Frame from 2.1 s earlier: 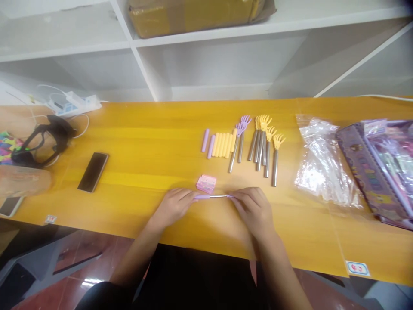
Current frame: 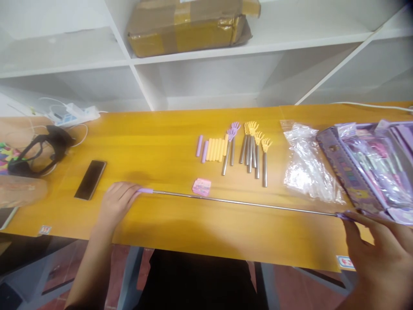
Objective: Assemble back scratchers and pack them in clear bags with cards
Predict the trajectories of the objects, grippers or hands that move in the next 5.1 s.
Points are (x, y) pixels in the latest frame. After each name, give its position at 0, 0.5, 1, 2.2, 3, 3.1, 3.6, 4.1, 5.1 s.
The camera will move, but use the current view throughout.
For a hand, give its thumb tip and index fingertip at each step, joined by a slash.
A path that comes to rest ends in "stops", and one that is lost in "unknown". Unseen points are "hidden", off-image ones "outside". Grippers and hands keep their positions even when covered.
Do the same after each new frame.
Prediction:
purple telescopic back scratcher: (239, 202) (240, 202) (217, 204) (215, 202) (213, 202) (214, 202) (213, 193) (213, 192) (269, 134)
long clear plastic bag: hidden hidden hidden hidden hidden (308, 160) (364, 147) (344, 156) (340, 178)
left hand: (139, 192)/(141, 189) (140, 192)/(143, 189) (196, 206)/(196, 206) (193, 200)/(198, 199) (192, 200)/(197, 198) (192, 200)/(197, 198) (186, 198)/(197, 189) (187, 198)/(197, 188) (297, 165)/(291, 152)

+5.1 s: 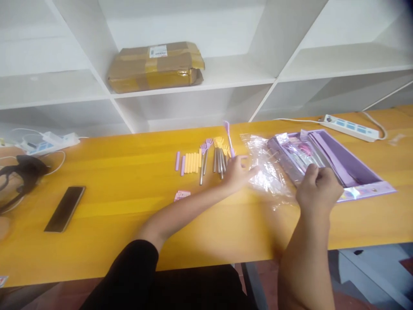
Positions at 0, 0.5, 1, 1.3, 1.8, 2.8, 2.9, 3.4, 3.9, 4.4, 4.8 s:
purple telescopic back scratcher: (231, 148) (245, 127) (203, 154) (169, 168) (198, 167) (191, 194) (185, 200) (183, 196) (182, 196) (181, 196) (176, 196)
long clear plastic bag: (284, 177) (313, 202) (214, 191) (177, 207) (167, 198) (137, 178) (132, 178) (131, 181) (129, 179) (130, 178) (133, 179)
left hand: (254, 170)/(249, 160) (269, 147)/(259, 139) (214, 179)/(212, 178) (178, 192)/(178, 199) (166, 194)/(167, 201) (162, 190)/(162, 195) (156, 187)/(157, 193) (149, 184)/(150, 195) (156, 187)/(156, 194) (163, 191)/(164, 193) (165, 192)/(166, 196)
right hand: (311, 167)/(312, 178) (371, 187)/(358, 201) (225, 179)/(226, 187) (192, 182)/(187, 190) (195, 172)/(192, 179) (191, 198)/(188, 205) (189, 202)/(188, 205) (190, 201)/(189, 200) (190, 201)/(188, 198) stops

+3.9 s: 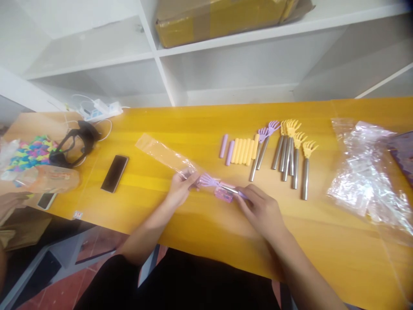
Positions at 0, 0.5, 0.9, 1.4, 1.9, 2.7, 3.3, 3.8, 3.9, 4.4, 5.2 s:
purple telescopic back scratcher: (225, 188) (224, 187) (218, 186) (206, 179) (200, 178) (197, 176) (201, 179) (203, 175) (203, 175) (200, 168) (220, 172)
long clear plastic bag: (169, 158) (170, 157) (173, 158) (167, 149) (170, 157) (187, 168) (196, 174) (202, 175) (202, 174) (198, 165) (219, 166)
left hand: (199, 173)/(196, 180) (207, 179)/(204, 179) (208, 180)/(206, 183) (200, 173)/(196, 175) (199, 172)/(197, 175) (213, 183)/(212, 186) (216, 186)/(215, 188) (223, 197)/(223, 197) (223, 197)/(223, 196) (218, 189)/(217, 184) (228, 213)/(233, 189)
right hand: (237, 196)/(233, 192) (235, 196)/(231, 191) (233, 196)/(229, 191) (228, 199)/(227, 194) (231, 200)/(226, 196) (232, 199)/(231, 197) (226, 205)/(228, 189) (226, 203)/(229, 187) (227, 204)/(229, 188) (229, 208)/(222, 205) (227, 206)/(228, 202)

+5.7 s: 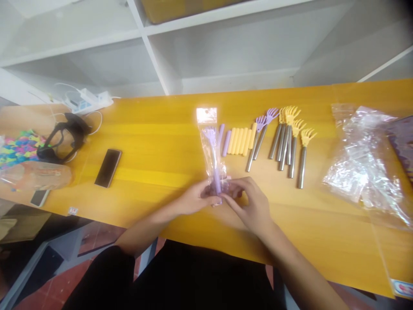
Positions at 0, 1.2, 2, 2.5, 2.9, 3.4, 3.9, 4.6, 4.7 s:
purple telescopic back scratcher: (214, 164) (215, 172) (210, 195) (207, 209) (213, 211) (217, 214) stops
long clear plastic bag: (212, 157) (212, 159) (209, 187) (207, 205) (213, 208) (217, 211) stops
small pink card: hidden hidden (221, 181) (224, 181) (222, 188) (222, 183) (226, 180) (242, 168) (241, 166)
left hand: (223, 201)/(228, 179) (222, 210)/(229, 201) unknown
right hand: (224, 193)/(227, 182) (223, 201)/(226, 217) (228, 186)/(226, 183) (228, 183)/(229, 180) (232, 191)/(231, 192) (231, 189)/(231, 193) (233, 186)/(233, 184) (243, 172)/(247, 173) (244, 171)/(247, 172)

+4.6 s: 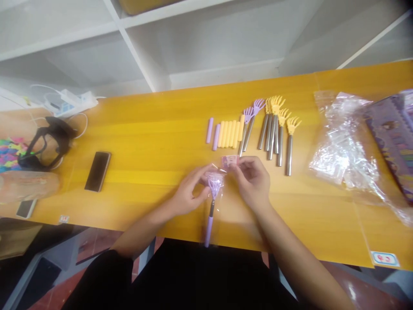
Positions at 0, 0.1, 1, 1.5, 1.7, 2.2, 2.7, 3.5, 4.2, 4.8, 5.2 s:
purple telescopic back scratcher: (212, 208) (211, 208) (198, 208) (195, 209) (194, 209) (194, 209) (195, 208) (195, 209) (193, 210) stops
long clear plastic bag: (212, 205) (211, 204) (198, 203) (195, 202) stops
small pink card: (230, 161) (230, 160) (209, 152) (203, 149) (202, 151) (201, 155) (204, 153) (199, 163) (198, 166) (197, 168) (195, 173)
left hand: (210, 192)/(211, 165) (209, 189)/(210, 164) (196, 179)/(199, 152) (191, 180)/(198, 151) (192, 181)/(196, 151) (193, 184)/(197, 153) (192, 185)/(194, 156) (193, 187)/(195, 157) (192, 188)/(194, 156) stops
right hand: (232, 165)/(236, 165) (232, 164)/(236, 165) (214, 156)/(216, 153) (207, 153)/(212, 152) (207, 154)/(211, 154) (211, 156)/(209, 155) (214, 155)/(211, 153) (210, 165)/(201, 160) (208, 172)/(197, 165) (207, 175)/(192, 165) (206, 175)/(192, 167)

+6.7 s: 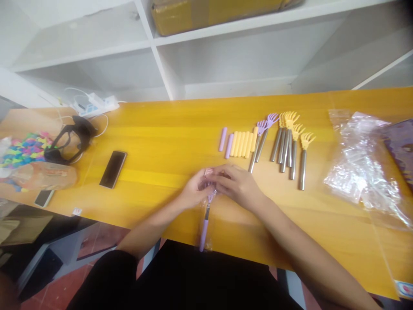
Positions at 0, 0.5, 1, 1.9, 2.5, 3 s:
purple telescopic back scratcher: (208, 213) (205, 212) (205, 215) (206, 212) outside outside
long clear plastic bag: (208, 208) (205, 208) (206, 210) (207, 206) outside outside
small pink card: (209, 173) (208, 175) (210, 174) (209, 173) outside hidden
left hand: (218, 186)/(219, 173) (209, 172)/(214, 173) (207, 176)/(209, 172) (209, 178)/(209, 171) (206, 172)/(212, 167) (207, 174)/(214, 171)
right hand: (215, 181)/(207, 177) (214, 179)/(211, 173) (209, 176)/(213, 179) (211, 204)/(209, 194) outside outside

